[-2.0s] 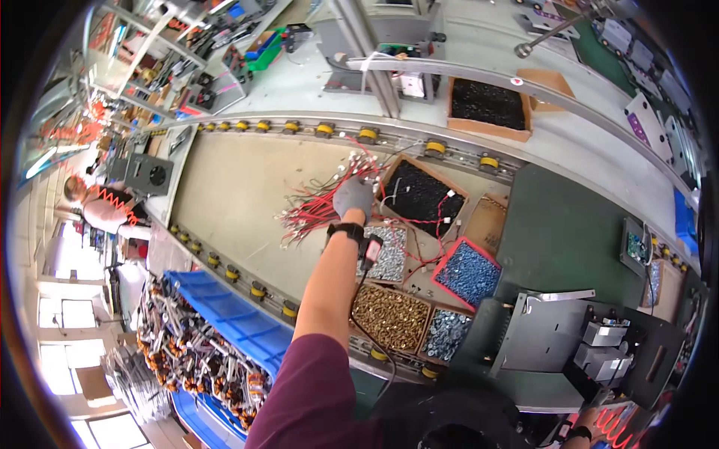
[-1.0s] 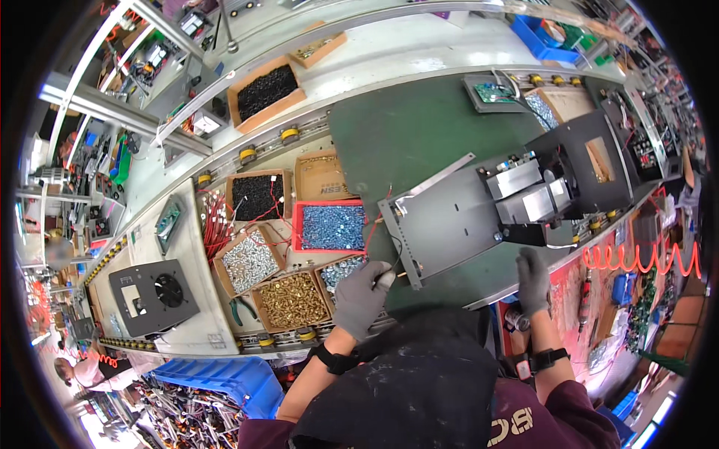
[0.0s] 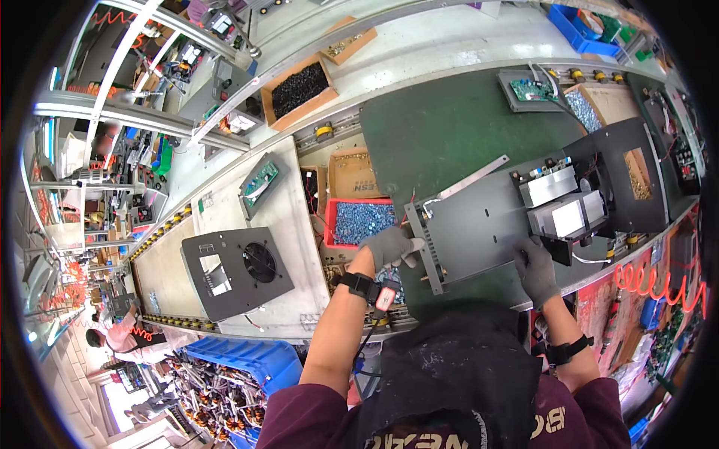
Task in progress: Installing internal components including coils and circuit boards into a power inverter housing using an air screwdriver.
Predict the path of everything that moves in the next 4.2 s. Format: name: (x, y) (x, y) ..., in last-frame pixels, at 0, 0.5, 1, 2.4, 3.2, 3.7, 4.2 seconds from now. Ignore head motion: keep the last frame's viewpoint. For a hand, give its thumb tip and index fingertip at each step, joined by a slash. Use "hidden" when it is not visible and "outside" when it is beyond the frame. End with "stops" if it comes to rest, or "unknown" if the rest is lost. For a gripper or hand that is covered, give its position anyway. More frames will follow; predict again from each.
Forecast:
copper toroidal coil with leads: hidden hidden hidden (228, 432) (165, 326) (233, 185) (339, 143)
thin red wire with white connector: (402, 227) (426, 295) (429, 300) hidden hidden (387, 270) (387, 270)
left hand: (417, 245)/(406, 254) (430, 289)/(430, 284) (434, 298)/(430, 292) (230, 435)/(222, 442) (168, 340)/(131, 305) (227, 196)/(195, 145) (337, 143)/(302, 127)
right hand: (521, 257)/(518, 247) (470, 268)/(460, 255) (457, 285)/(440, 284) (384, 182)/(386, 168) (357, 306)/(346, 293) (452, 237)/(433, 231) (464, 223)/(463, 208)

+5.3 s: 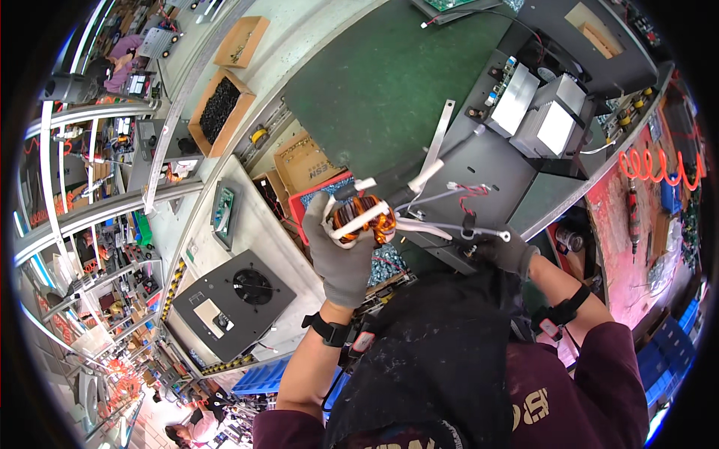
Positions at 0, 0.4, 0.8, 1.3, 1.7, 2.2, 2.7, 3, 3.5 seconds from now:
dark gray inverter housing: (522, 140) (522, 140) (522, 140) (522, 140) (522, 140) (543, 119) (468, 107) stops
copper toroidal coil with leads: (362, 220) (365, 241) (368, 244) (367, 234) (482, 163) (503, 149) (514, 177) stops
left hand: (365, 231)/(321, 196) (364, 249)/(324, 210) (364, 254)/(323, 220) (366, 245)/(334, 211) (460, 187)/(469, 123) (469, 226)/(463, 205) (504, 182)/(513, 147) (504, 182)/(510, 160) (507, 184)/(513, 164)
right hand: (481, 251)/(467, 240) (463, 243)/(464, 241) (467, 237)/(465, 235) (494, 236)/(487, 233) (495, 231)/(475, 152) (518, 183)/(513, 160) (535, 197)/(533, 171) (580, 216)/(580, 204) (529, 230)/(526, 225)

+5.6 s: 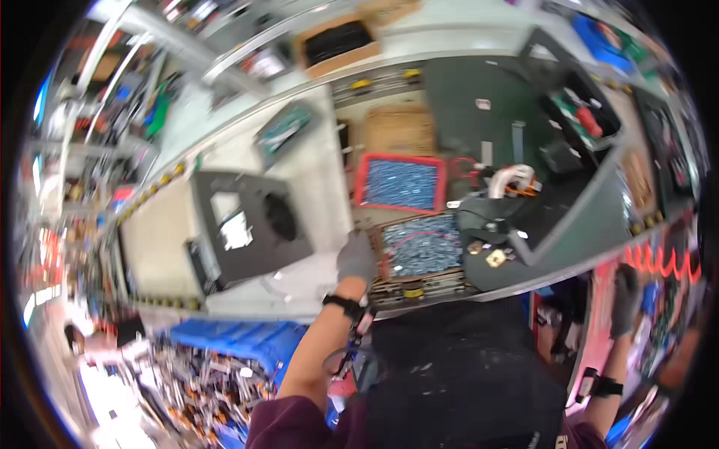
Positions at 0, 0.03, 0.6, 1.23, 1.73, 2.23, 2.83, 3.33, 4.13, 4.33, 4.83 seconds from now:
copper toroidal coil with leads: (515, 182) (515, 182) (515, 182) (515, 182) (515, 182) (515, 182) (515, 182) (515, 182) (515, 182) (521, 183) (531, 195)
red air screwdriver: (629, 291) (629, 291) (629, 291) (615, 291) (584, 302) (578, 312) (573, 312) (605, 287) (628, 285) (605, 264) (591, 243)
left hand: (368, 247)/(366, 238) (371, 250)/(368, 241) (354, 248)/(352, 239) (332, 209)/(332, 198) (348, 223)/(342, 213) (335, 197)/(331, 190) (318, 216)/(315, 215) (435, 192)/(443, 197) (581, 198)/(567, 181) (531, 182)/(522, 151) (522, 186)/(527, 178)
right hand: (625, 272)/(624, 263) (615, 282)/(616, 273) (605, 318)/(609, 306) (606, 299)/(610, 288) (556, 320)/(568, 305) (559, 328)/(573, 309) (550, 329)/(567, 311) (576, 317)/(572, 287) (595, 305)/(580, 288) (569, 299)/(575, 271) (563, 287)/(575, 257)

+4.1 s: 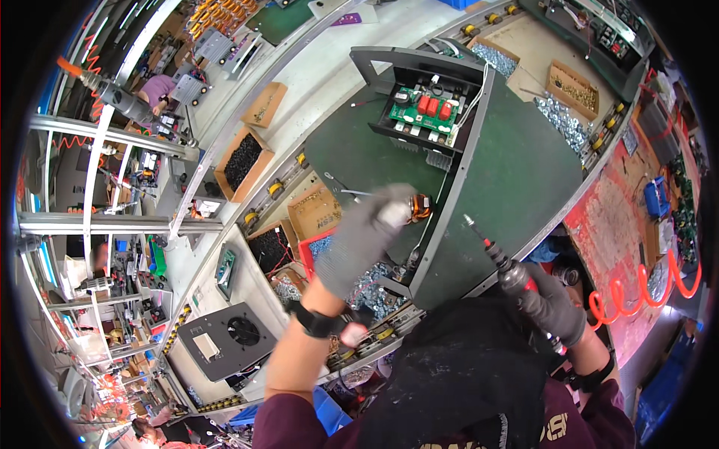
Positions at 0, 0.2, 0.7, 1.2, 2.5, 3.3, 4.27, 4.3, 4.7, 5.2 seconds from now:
copper toroidal coil with leads: (416, 208) (415, 206) (437, 207) hidden (420, 212) stops
red air screwdriver: (517, 281) (506, 256) (495, 241) (497, 243) (505, 243) (547, 265) (523, 234) (523, 234) (524, 235) (524, 227)
left hand: (421, 216)/(417, 199) (408, 208)/(392, 182) (413, 210)/(419, 198) (413, 220)/(415, 215) (405, 166)/(416, 158) (441, 195)/(438, 169) (394, 214)/(391, 214) (395, 214)/(393, 213) (403, 213)/(403, 202) (407, 210)/(406, 200)
right hand: (516, 300)/(509, 280) (503, 296)/(510, 257) (499, 283)/(510, 240) (504, 279)/(510, 245) (513, 279)/(525, 243) (526, 290)/(514, 274) (488, 281)/(497, 253) (488, 281)/(497, 253) (487, 283)/(497, 253) (488, 267)/(497, 242)

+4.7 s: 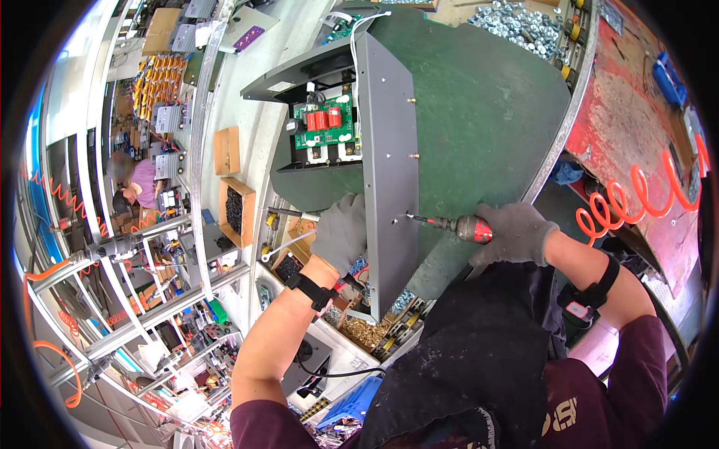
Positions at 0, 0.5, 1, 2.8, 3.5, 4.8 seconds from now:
red air screwdriver: (474, 229) (465, 226) (477, 216) (595, 267) hidden hidden
silver air wrench with long socket shaft: (116, 248) (116, 248) (116, 248) hidden (419, 80) (114, 161)
left hand: (365, 218)/(361, 207) (367, 213)/(363, 203) (367, 214)/(369, 194) (351, 261)/(367, 249) (359, 264)/(365, 260) (373, 263)/(371, 242)
right hand: (478, 265)/(488, 219) (479, 242)/(483, 209) (514, 212)/(515, 179) unknown

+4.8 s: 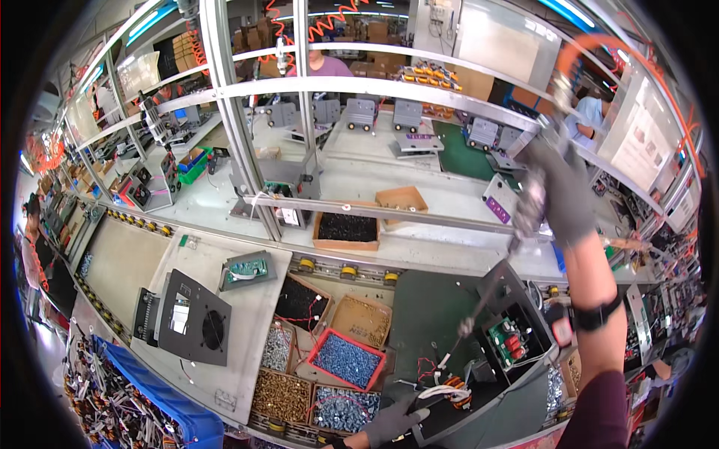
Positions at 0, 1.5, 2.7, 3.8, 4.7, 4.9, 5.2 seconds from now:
dark gray inverter housing: (500, 365) (451, 360) (509, 374) stops
red air screwdriver: hidden hidden hidden outside outside (597, 415) (590, 392)
silver air wrench with long socket shaft: (532, 196) (445, 127) (445, 127) (445, 127) (445, 127) (445, 127) hidden
left hand: (427, 412)/(419, 396) (381, 420)/(382, 412) (280, 398)/(278, 393) (356, 418)/(351, 413) (524, 397)/(526, 395) (530, 400)/(529, 405) (525, 397)/(524, 405)
right hand: (538, 152)/(534, 147) (534, 399)/(540, 392) outside outside (604, 442)/(603, 435) (614, 408)/(615, 388) (603, 388)/(600, 371)

